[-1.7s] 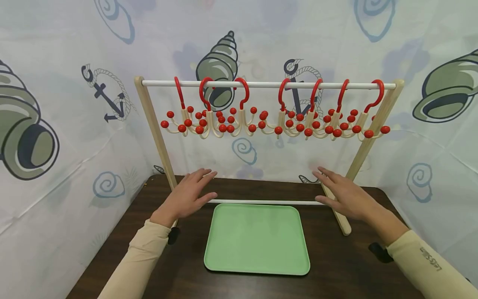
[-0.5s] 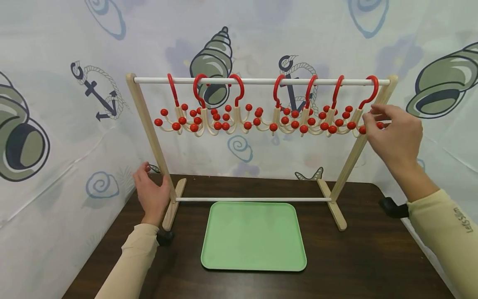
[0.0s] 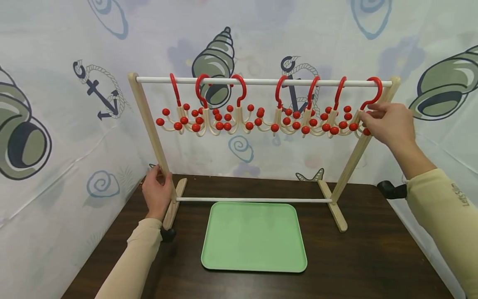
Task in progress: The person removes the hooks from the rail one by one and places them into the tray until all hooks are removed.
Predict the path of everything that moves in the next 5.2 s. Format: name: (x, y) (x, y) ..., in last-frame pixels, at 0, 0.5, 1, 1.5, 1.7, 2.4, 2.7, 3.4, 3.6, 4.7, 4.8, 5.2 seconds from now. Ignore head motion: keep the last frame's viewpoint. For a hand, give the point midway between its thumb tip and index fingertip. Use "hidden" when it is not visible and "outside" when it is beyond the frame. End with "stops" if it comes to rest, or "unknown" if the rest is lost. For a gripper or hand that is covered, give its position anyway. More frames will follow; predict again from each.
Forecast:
red and cream multi-prong hook: (358, 115) (360, 114) (365, 110) (370, 103) (375, 101) (367, 103) (361, 102) (377, 110) (384, 120) (292, 216) (289, 215) (285, 214)
right hand: (358, 109) (355, 113) (360, 110) (370, 100) (371, 96) (363, 101) (358, 98) (375, 106) (380, 118) (286, 212) (283, 212) (278, 212)

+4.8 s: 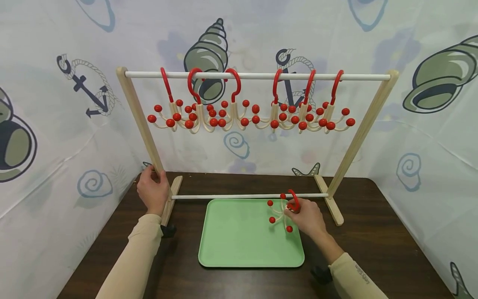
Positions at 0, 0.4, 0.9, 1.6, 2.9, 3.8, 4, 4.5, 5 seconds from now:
red and cream multi-prong hook: (329, 110) (329, 110) (329, 110) (329, 110) (329, 110) (333, 107) (336, 104) (350, 97) (364, 108)
right hand: (280, 208) (274, 208) (275, 207) (285, 203) (327, 105) (329, 103) (332, 99) (344, 91) (359, 102)

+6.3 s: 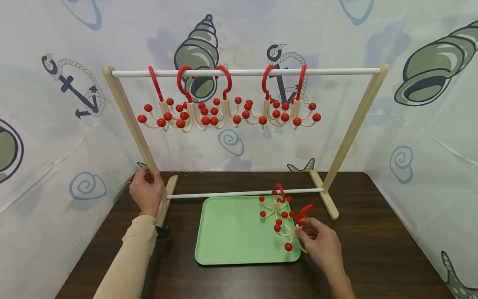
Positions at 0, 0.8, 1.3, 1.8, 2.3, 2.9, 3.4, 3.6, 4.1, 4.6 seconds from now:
red and cream multi-prong hook: (296, 229) (282, 229) (281, 232) stops
red and cream multi-prong hook: (296, 105) (296, 105) (296, 105) (296, 105) (296, 105) (296, 105) (297, 106) (296, 105) (302, 104) (316, 95)
right hand: (292, 226) (275, 227) (273, 229) (275, 230) (299, 194) (303, 104) (290, 101) (289, 104) (294, 102) (308, 92)

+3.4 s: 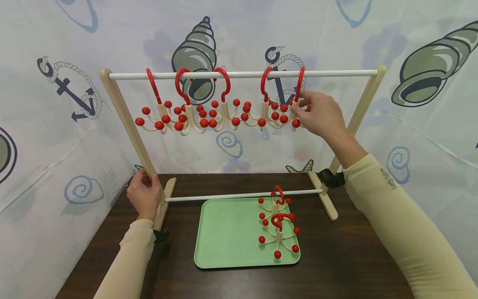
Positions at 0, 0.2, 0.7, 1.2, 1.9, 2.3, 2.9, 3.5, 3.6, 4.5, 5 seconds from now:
red and cream multi-prong hook: (295, 107) (295, 107) (300, 105) (315, 96) (313, 146) (280, 179) (250, 194) (249, 202) (249, 204) (254, 207) (255, 207)
right hand: (288, 103) (288, 106) (293, 103) (306, 94) (307, 144) (270, 178) (242, 194) (241, 201) (242, 202) (248, 205) (254, 204)

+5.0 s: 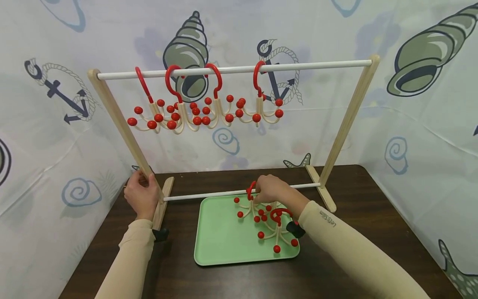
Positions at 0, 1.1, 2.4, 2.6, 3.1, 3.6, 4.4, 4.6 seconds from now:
red and cream multi-prong hook: (259, 102) (259, 102) (265, 101) (269, 98) (280, 93) (292, 123) (252, 229) (249, 231)
right hand: (252, 201) (265, 103) (257, 98) (262, 95) (273, 91) (283, 121) (245, 227) (240, 231)

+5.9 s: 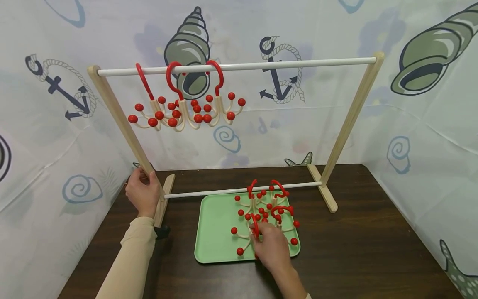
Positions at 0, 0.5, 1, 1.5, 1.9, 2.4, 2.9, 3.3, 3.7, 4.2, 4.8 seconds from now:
right hand: (245, 231) (249, 232) (248, 228) (252, 230) (263, 198) (243, 143) (226, 99) (210, 99) (213, 98) (214, 97) (212, 89)

